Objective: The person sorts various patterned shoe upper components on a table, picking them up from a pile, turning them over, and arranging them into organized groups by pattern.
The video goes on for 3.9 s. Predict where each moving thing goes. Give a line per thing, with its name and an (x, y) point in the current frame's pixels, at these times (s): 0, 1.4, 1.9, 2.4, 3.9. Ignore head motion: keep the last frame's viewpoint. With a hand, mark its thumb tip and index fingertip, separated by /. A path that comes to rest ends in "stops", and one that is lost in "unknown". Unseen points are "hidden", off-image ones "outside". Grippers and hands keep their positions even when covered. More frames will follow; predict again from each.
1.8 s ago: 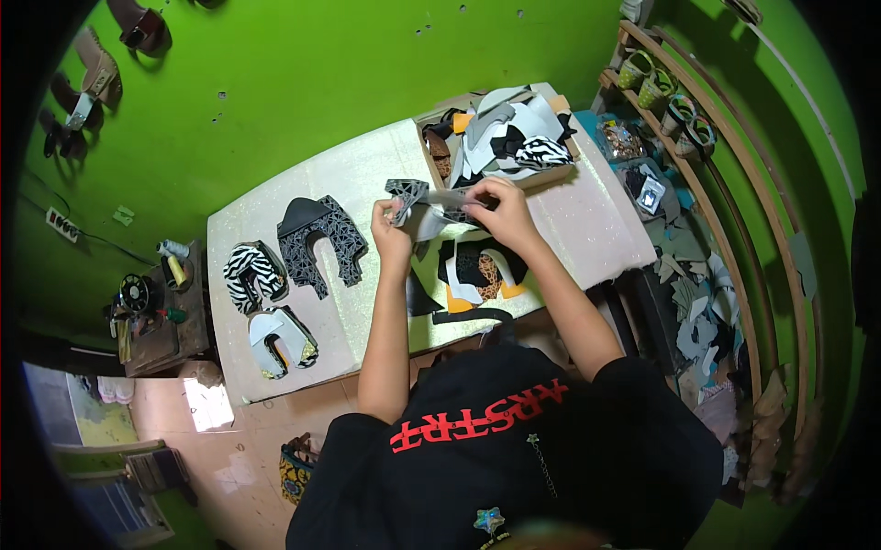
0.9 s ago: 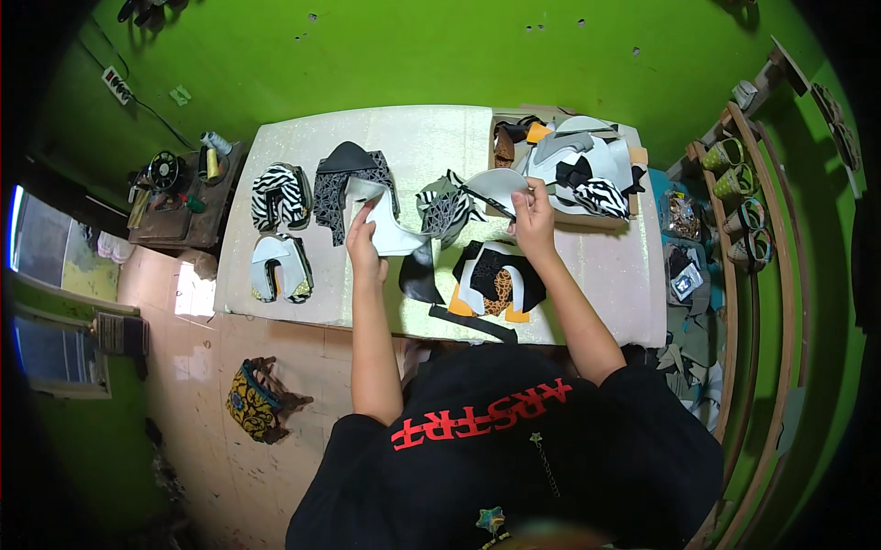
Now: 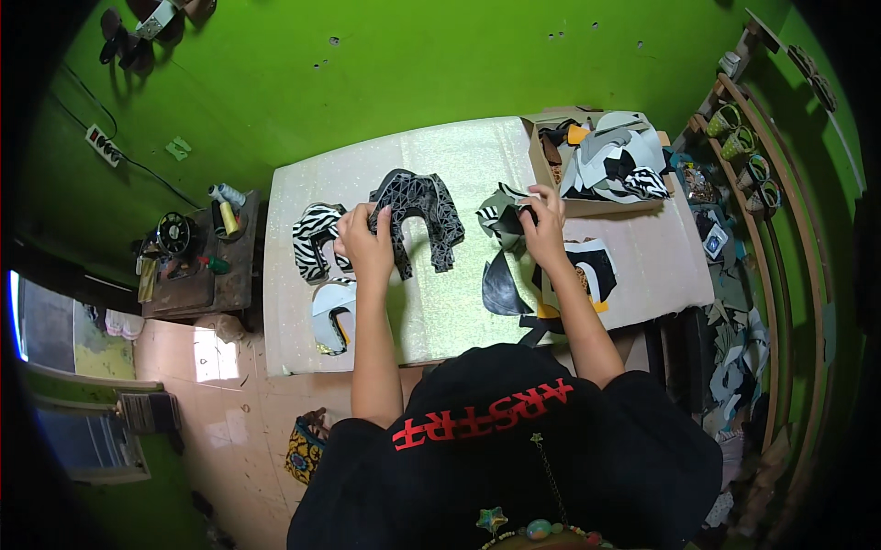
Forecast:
left hand: (387, 210)/(377, 214) (382, 225)/(367, 206) (392, 235)/(380, 210) (421, 231)/(400, 199) (390, 206)/(382, 203)
right hand: (525, 213)/(520, 203) (446, 196)/(451, 183) (442, 214)/(448, 191) (445, 216)/(445, 189) (424, 193)/(424, 176)

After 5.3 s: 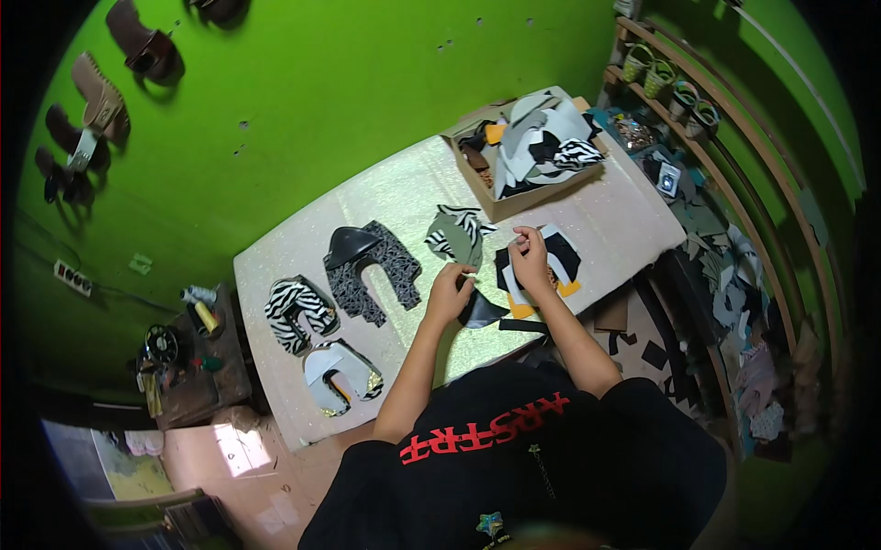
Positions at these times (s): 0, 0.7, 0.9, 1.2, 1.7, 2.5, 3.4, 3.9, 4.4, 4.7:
light grey U-shaped upper: hidden hidden (515, 129) (511, 138) (526, 172) (525, 213) (534, 246) stops
tan toe cap piece: hidden hidden hidden hidden hidden hidden hidden (493, 151) (490, 150) (514, 155)
light grey U-shaped upper: hidden hidden hidden hidden hidden hidden hidden (510, 144) (510, 146) (534, 154)
left hand: (472, 280)/(472, 272) (510, 243)/(508, 236) (507, 240)/(504, 234) (489, 236)/(486, 230) (477, 217)/(466, 209) (513, 216)/(524, 214) (507, 266)/(493, 261) (487, 246)/(481, 241) (506, 169)/(491, 160) (498, 175)/(499, 173)
right hand: (511, 244)/(516, 230) (533, 142)/(542, 115) (528, 134)/(533, 114) (520, 120)/(528, 109) (514, 158)/(511, 141) (534, 237)/(534, 205) (507, 177)/(514, 172) (512, 151)/(517, 146) (524, 157)/(526, 150) (548, 145)/(550, 144)

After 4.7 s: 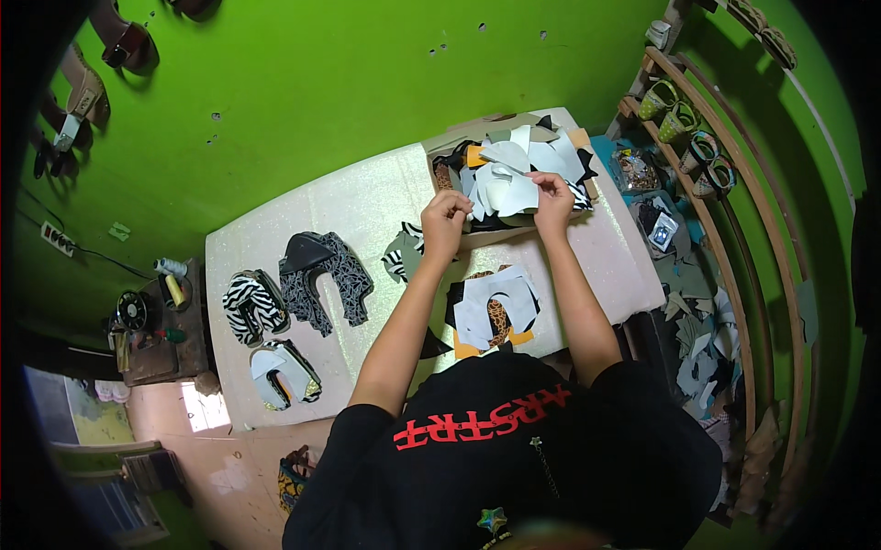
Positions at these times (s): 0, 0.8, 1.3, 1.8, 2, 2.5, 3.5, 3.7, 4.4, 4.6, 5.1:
tan toe cap piece: (485, 192) (457, 198) (455, 204) (448, 196) (408, 235) (409, 265) stops
light grey U-shaped upper: (512, 190) (500, 179) (518, 190) (526, 213) (521, 222) (487, 278) (504, 299) (502, 299) (503, 286) (501, 284) (505, 271)
left hand: (466, 208)/(467, 206) (463, 197)/(460, 190) (447, 215)/(451, 210) (441, 209)/(440, 202) (405, 242)/(402, 231) (483, 264)/(476, 239) (507, 295)/(499, 265) (498, 287)/(496, 265) (462, 305)/(459, 300) (462, 310)/(451, 302) (449, 292)/(439, 290)
right hand: (531, 182)/(532, 182) (516, 185)/(520, 179) (530, 184)/(527, 186) (536, 199)/(536, 197) (533, 208)/(530, 202) (495, 249)/(491, 238) (496, 271)/(490, 267) (502, 272)/(500, 259) (512, 295)/(516, 280) (510, 259)/(513, 247) (495, 191)/(488, 179)

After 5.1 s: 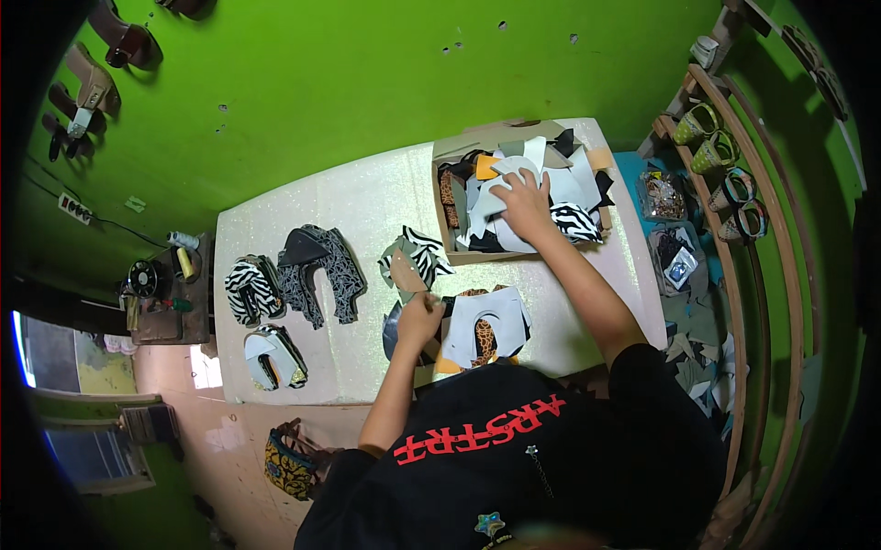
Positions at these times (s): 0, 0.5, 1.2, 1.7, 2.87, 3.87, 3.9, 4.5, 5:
zebra-print shoe upper: hidden hidden hidden hidden (487, 141) (466, 125) (465, 125) (401, 180) (366, 279)
left hand: (440, 305)/(432, 300) (481, 226)/(478, 212) (503, 210)/(488, 192) (494, 211)/(483, 208) (508, 243)/(502, 240) (476, 180)/(443, 154) (475, 177)/(441, 151) (421, 172)/(420, 177) (376, 273)/(377, 277)
right hand: (501, 206)/(495, 193) (552, 156)/(538, 156) (544, 168)/(532, 178) (529, 186)/(527, 181) (490, 140)/(492, 137) (467, 105)/(464, 100) (463, 103)/(460, 98) (461, 148)/(455, 122) (429, 277)/(428, 267)

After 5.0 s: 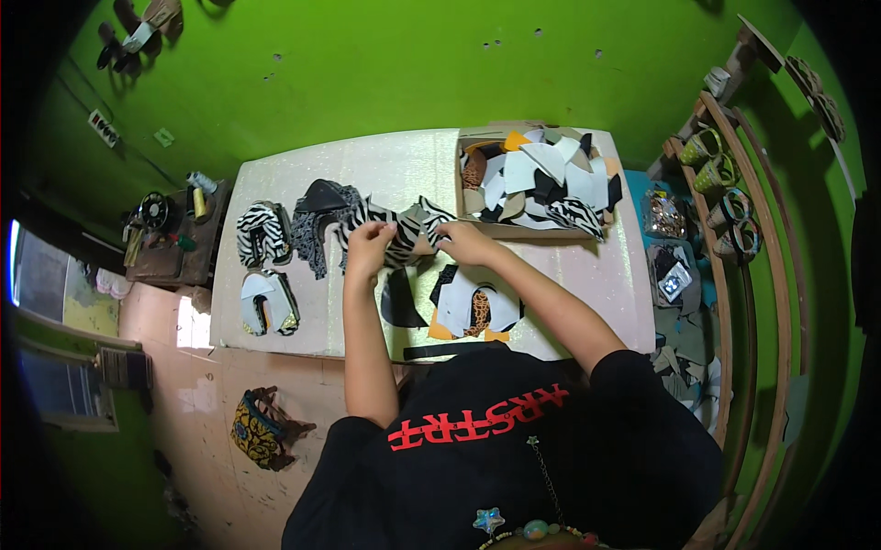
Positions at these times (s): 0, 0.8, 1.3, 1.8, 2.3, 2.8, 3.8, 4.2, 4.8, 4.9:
zebra-print shoe upper: (381, 227) (340, 259) (320, 286) (304, 273) (257, 279) (270, 288) (267, 311) (265, 289) (273, 284) (272, 283)
left hand: (392, 223)/(392, 228) (328, 253)/(335, 256) (309, 277)/(320, 278) (294, 269)/(302, 266) (238, 283)/(244, 278) (256, 302)/(258, 302) (263, 295)/(266, 294) (252, 295)/(254, 295) (262, 287)/(258, 290) (258, 287)/(252, 287)
right hand: (439, 240)/(439, 232) (438, 230)/(440, 218) (453, 216)/(458, 217) (349, 239)/(349, 230) (261, 274)/(267, 266) (280, 286)/(290, 286) (265, 315)/(246, 278) (267, 290)/(275, 282) (277, 282)/(286, 270) (276, 282)/(287, 267)

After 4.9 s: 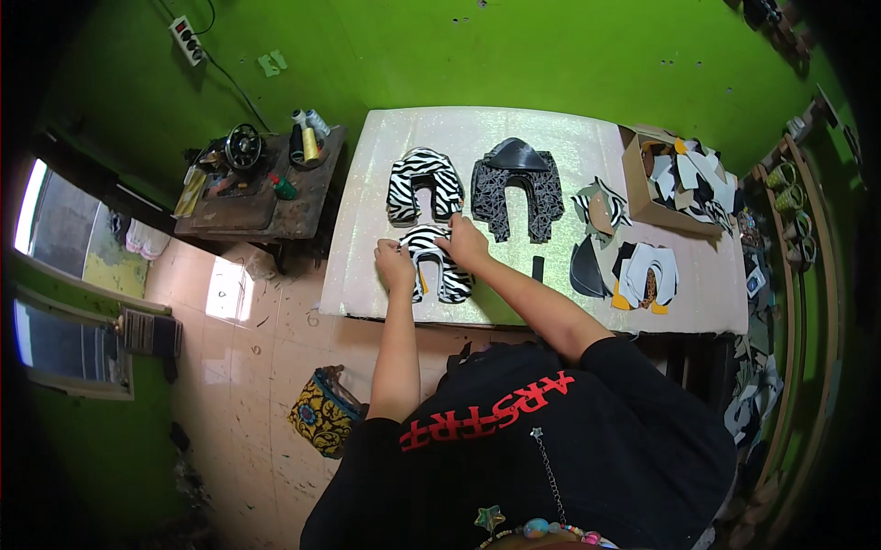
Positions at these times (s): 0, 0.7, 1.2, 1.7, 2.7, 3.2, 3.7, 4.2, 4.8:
zebra-print shoe upper: (712, 213) (712, 213) (712, 213) (716, 216) (701, 169) (653, 174) (500, 227) (428, 242) (433, 244)
left hand: (403, 247)/(394, 246) (557, 233)/(559, 226) (640, 231)/(641, 218) (651, 228)/(650, 205) (687, 175)/(678, 168) (625, 174)/(618, 173) (467, 251)/(455, 238) (401, 261)/(395, 254) (402, 264)/(387, 252)
right hand: (438, 242)/(452, 226) (603, 233)/(604, 227) (688, 218)/(690, 213) (692, 202)/(693, 196) (702, 175)/(699, 162) (662, 193)/(663, 193) (525, 237)/(528, 233) (456, 252)/(462, 246) (456, 259)/(471, 257)

